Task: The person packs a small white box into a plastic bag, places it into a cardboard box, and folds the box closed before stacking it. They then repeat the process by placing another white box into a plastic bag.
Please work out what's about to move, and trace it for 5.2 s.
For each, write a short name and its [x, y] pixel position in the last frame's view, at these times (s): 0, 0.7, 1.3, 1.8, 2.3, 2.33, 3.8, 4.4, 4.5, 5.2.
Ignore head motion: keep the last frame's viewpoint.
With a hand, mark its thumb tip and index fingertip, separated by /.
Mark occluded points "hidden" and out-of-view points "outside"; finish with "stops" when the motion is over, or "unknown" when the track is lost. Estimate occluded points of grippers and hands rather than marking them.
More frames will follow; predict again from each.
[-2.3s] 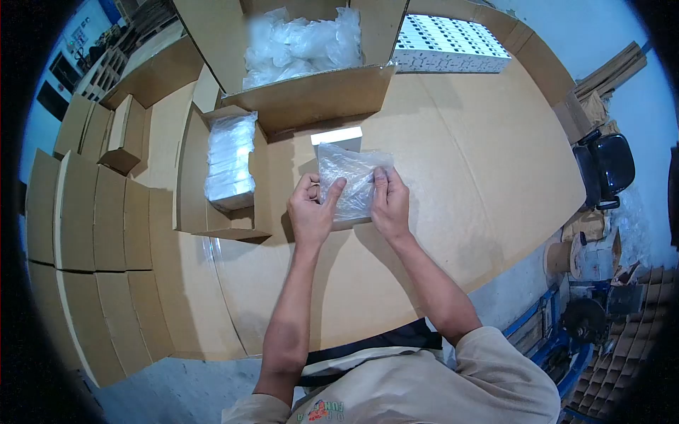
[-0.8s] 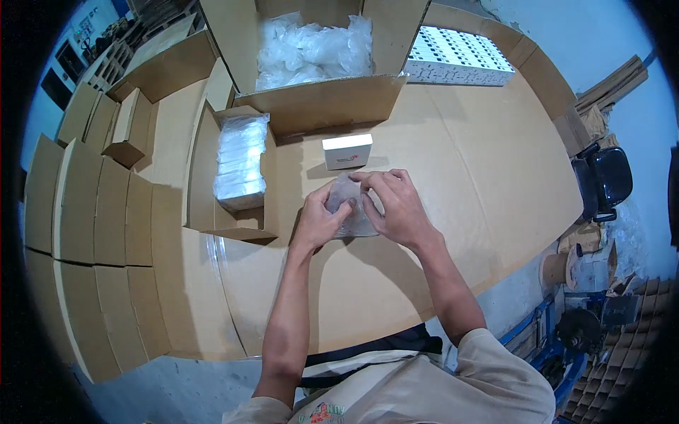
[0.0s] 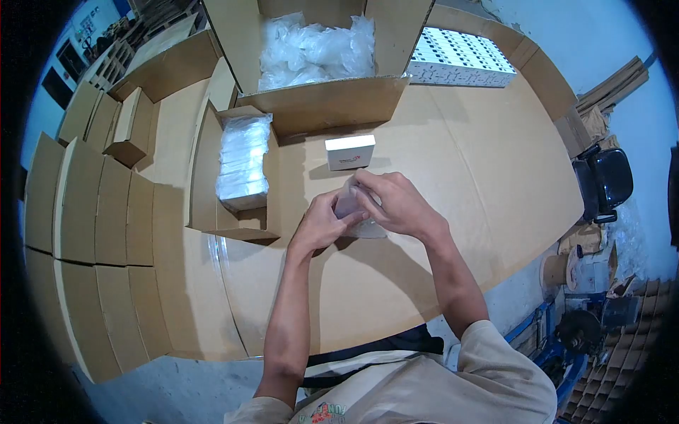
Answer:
clear plastic bag: [356, 209] [359, 198] [353, 191] [355, 192] [354, 195] [354, 195] [354, 200] [350, 203] [350, 203] [350, 190]
small white box with logo: [350, 153] [350, 153] [351, 146] [381, 120] [371, 140] [372, 141] [362, 160] [350, 159] [348, 164] [349, 184]
left hand: [364, 216]/[359, 200] [361, 214]/[353, 205] [358, 210]/[351, 196] [360, 208]/[353, 198] [360, 210]/[352, 198] [360, 210]/[352, 198] [358, 199]/[349, 182] [320, 171]/[331, 172] [317, 169]/[328, 171] [318, 164]/[331, 155]
right hand: [357, 197]/[359, 191] [391, 134]/[384, 133] [368, 157]/[365, 137] [399, 137]/[406, 133] [398, 147]/[405, 142] [398, 148]/[406, 142] [382, 152]/[387, 143] [362, 178]/[368, 140] [360, 179]/[365, 142] [367, 175]/[367, 167]

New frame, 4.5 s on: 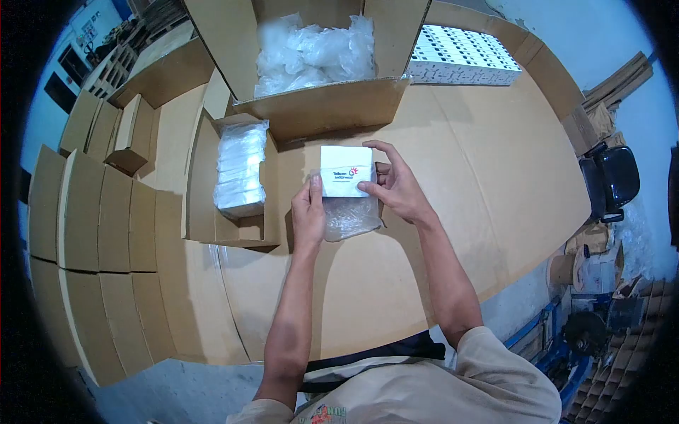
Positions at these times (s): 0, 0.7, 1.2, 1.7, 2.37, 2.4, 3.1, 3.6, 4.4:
clear plastic bag: [350, 210] [348, 197] [345, 195] [343, 184] [345, 186] [346, 186] [343, 182] [342, 185] [356, 184]
small white box with logo: [346, 172] [347, 192] [345, 197] [343, 188] [347, 189] [347, 189] [344, 188] [344, 188] [356, 184]
left hand: [315, 176]/[327, 177] [315, 172]/[329, 162] [310, 175]/[327, 161] [295, 174]/[319, 161] [331, 182]/[329, 177] [331, 181]/[328, 177] [328, 175]/[320, 180] [329, 176]/[319, 174] [342, 189]/[344, 175]
right hand: [359, 186]/[365, 147] [366, 182]/[367, 173] [364, 183]/[365, 177] [357, 180]/[362, 144] [365, 180]/[365, 178] [365, 179]/[367, 179] [366, 193]/[358, 180] [362, 191]/[356, 173] [366, 187]/[363, 172]

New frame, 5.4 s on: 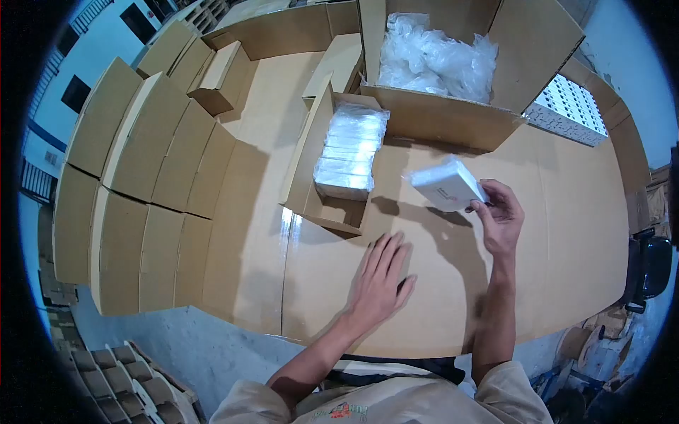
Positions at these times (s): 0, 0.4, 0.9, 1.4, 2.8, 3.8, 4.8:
clear plastic bag: [446, 184] [361, 181] [332, 192] stops
small white box with logo: [448, 184] [363, 181] [332, 193] stops
small white box with logo: hidden hidden hidden hidden hidden [517, 111] [466, 174]
left hand: [411, 279]/[406, 242] [390, 316]/[388, 285] [388, 314]/[387, 284] [388, 315]/[388, 286] [459, 188]/[462, 164] [455, 190]/[460, 165] [437, 163]/[444, 161]
right hand: [472, 203]/[480, 183] [400, 207]/[404, 186] [370, 209]/[351, 190] [361, 202]/[349, 191] [533, 132]/[548, 105] [527, 126]/[527, 107] [480, 184]/[479, 165]

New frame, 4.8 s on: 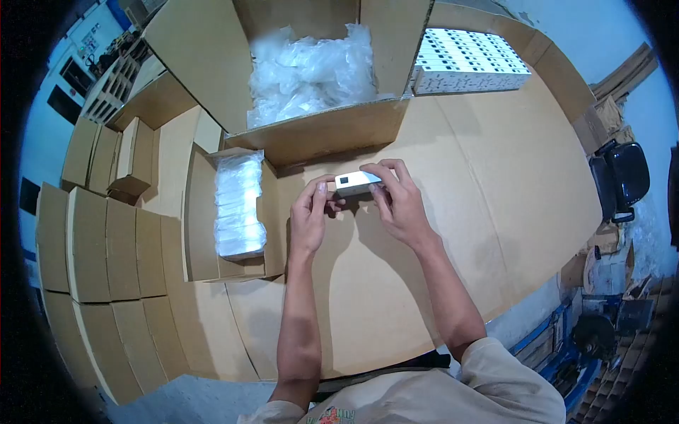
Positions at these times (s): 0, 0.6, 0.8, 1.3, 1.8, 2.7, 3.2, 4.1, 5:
clear plastic bag: hidden hidden hidden hidden hidden [338, 47] [311, 49] [363, 229] [365, 233]
left hand: [324, 184]/[333, 176] [335, 196]/[328, 175] [333, 199]/[327, 179] [335, 201]/[316, 170] [337, 87]/[330, 82] [335, 38]/[325, 44] [314, 47]/[314, 50] [330, 212]/[339, 220] [337, 212]/[337, 203]
right hand: [375, 189]/[366, 171] [375, 189]/[383, 169] [374, 190]/[381, 171] [379, 196]/[381, 169] [391, 193]/[389, 161] [393, 196]/[391, 165] [398, 194]/[399, 170] [387, 205]/[390, 206] [385, 207]/[394, 205]

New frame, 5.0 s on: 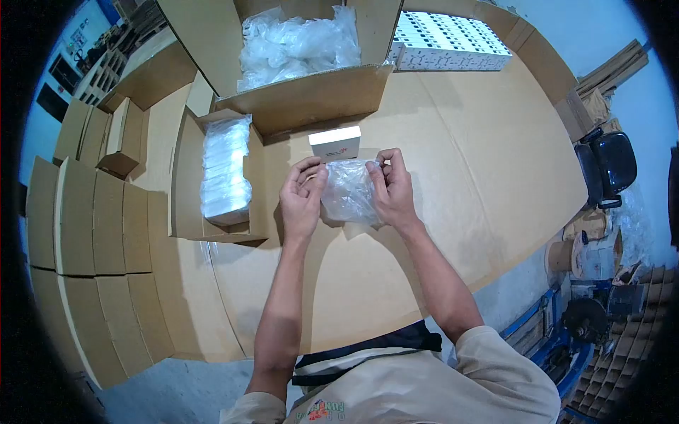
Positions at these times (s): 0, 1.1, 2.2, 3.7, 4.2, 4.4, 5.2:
clear plastic bag: [349, 191] [349, 205] [346, 210] [342, 203] [344, 199] [341, 196] [347, 187]
left hand: [321, 169]/[321, 162] [328, 184]/[319, 179] [320, 181]/[304, 176] [302, 171]/[309, 182] [307, 169]/[314, 178] [300, 168]/[307, 177] [317, 173]/[318, 183]
right hand: [368, 166]/[377, 163] [361, 178]/[366, 169] [362, 177]/[366, 172] [357, 172]/[361, 189] [377, 162]/[374, 159] [368, 161]/[365, 164] [379, 160]/[376, 178]

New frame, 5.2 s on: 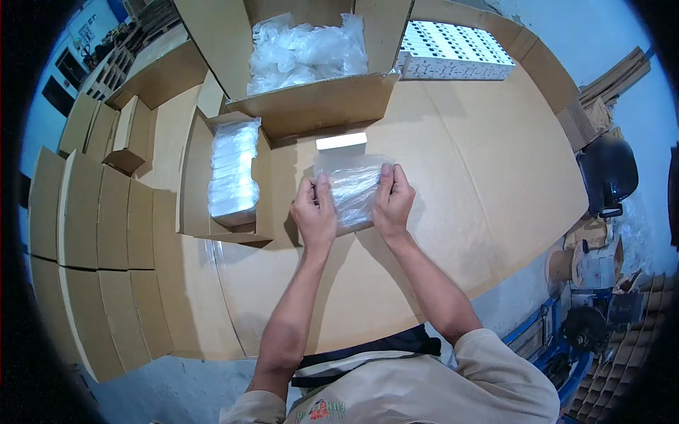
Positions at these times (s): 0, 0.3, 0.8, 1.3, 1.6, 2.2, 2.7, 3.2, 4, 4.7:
small white box with logo: [342, 146] [342, 146] [342, 146] [342, 146] [342, 146] [342, 146] [342, 146] [342, 146] [343, 139] [366, 119]
clear plastic bag: [352, 192] [348, 193] [352, 196] [346, 199] [351, 209] [347, 205] [343, 201] [349, 190] stops
left hand: [323, 177]/[324, 187] [338, 181]/[326, 174] [355, 194]/[338, 178] [350, 194]/[334, 182] [361, 204]/[349, 174] [354, 202]/[343, 166] [356, 208]/[345, 191] [356, 204]/[343, 187] [351, 197]/[336, 179] [352, 198]/[337, 179]
right hand: [384, 166]/[381, 184] [378, 168]/[375, 184] [380, 166]/[386, 159] [360, 197]/[359, 188] [356, 197]/[351, 185] [341, 198]/[344, 186] [337, 188]/[338, 180] [369, 144]/[363, 152] [362, 148]/[363, 126] [390, 135]/[400, 122]

